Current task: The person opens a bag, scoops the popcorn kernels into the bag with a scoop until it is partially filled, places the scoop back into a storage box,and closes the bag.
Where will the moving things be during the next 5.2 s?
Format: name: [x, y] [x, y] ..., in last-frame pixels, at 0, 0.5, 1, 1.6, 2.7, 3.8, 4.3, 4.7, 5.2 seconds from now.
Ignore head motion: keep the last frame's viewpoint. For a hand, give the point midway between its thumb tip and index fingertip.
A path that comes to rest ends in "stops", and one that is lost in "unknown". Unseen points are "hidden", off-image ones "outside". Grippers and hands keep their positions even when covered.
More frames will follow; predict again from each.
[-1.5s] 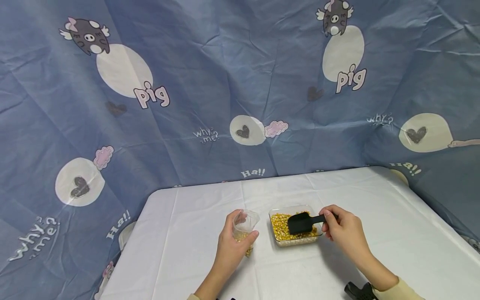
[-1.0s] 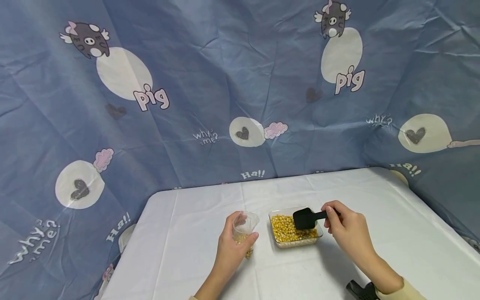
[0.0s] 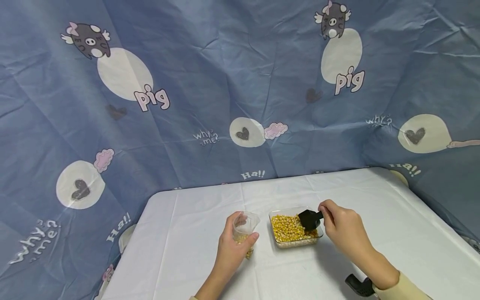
black plastic scoop: [312, 218] [310, 219] [308, 222] [307, 222] [306, 221] [306, 219] [305, 217] [304, 215] [301, 213]

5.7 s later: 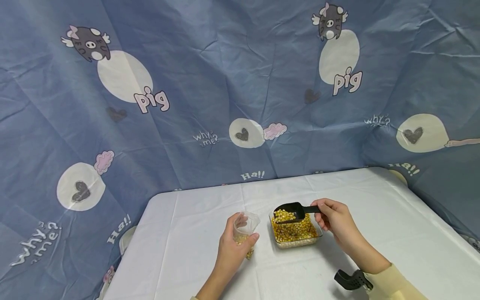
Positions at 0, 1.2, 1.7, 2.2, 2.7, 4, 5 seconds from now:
black plastic scoop: [295, 212] [282, 207] [272, 209] [265, 213] [259, 216] [253, 215] [262, 210]
right hand: [309, 204] [296, 199] [286, 200] [277, 202] [272, 204] [261, 204] [272, 199]

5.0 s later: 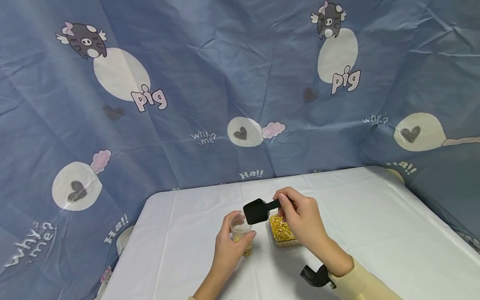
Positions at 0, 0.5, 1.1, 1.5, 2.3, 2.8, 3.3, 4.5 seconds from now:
black plastic scoop: [261, 209] [274, 207] [289, 206] [288, 213] [289, 217] [297, 216] [308, 208] [306, 214]
right hand: [271, 198] [286, 194] [300, 193] [297, 201] [293, 208] [301, 206] [310, 199] [308, 204]

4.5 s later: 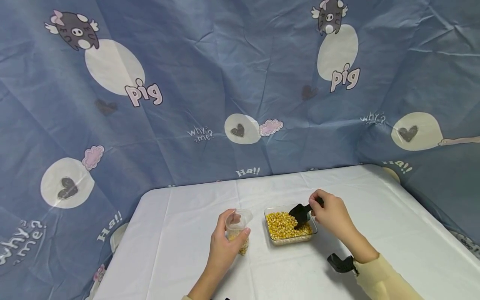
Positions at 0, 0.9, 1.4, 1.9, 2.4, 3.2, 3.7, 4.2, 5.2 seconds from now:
black plastic scoop: [303, 212] [299, 215] [298, 214] [298, 213] [295, 211] [291, 210] [288, 209] [279, 211] [263, 214]
left hand: [238, 219] [238, 218] [238, 219] [238, 219] [237, 220] [242, 222] [244, 223] stops
right hand: [305, 203] [303, 206] [303, 206] [303, 204] [301, 202] [298, 200] [295, 199] [288, 202] [271, 204]

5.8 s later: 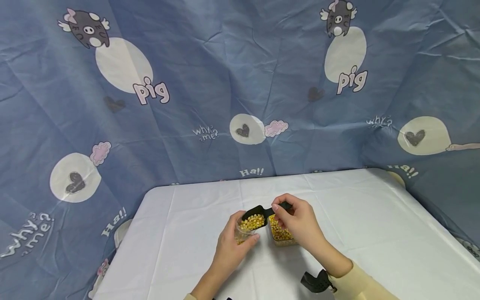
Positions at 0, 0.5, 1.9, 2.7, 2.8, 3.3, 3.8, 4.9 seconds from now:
black plastic scoop: [261, 216] [258, 215] [264, 208] [277, 206] [278, 207] [286, 213] [285, 219] [295, 220]
right hand: [267, 207] [262, 207] [271, 202] [283, 200] [285, 201] [290, 206] [285, 212] [297, 213]

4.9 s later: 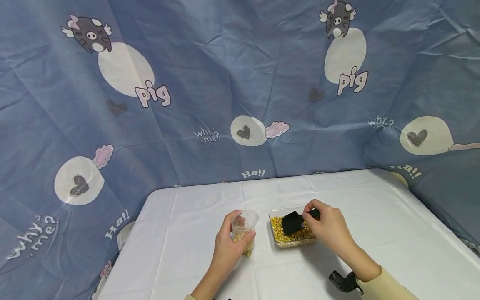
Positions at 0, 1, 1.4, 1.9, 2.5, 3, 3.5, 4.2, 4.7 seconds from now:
black plastic scoop: [296, 221] [311, 215] [312, 216] [310, 218] [306, 221] [303, 222] [301, 221] [302, 217] [303, 216]
right hand: [299, 214] [311, 209] [311, 209] [312, 210] [307, 216] [307, 215] [308, 214] [310, 211] [310, 209]

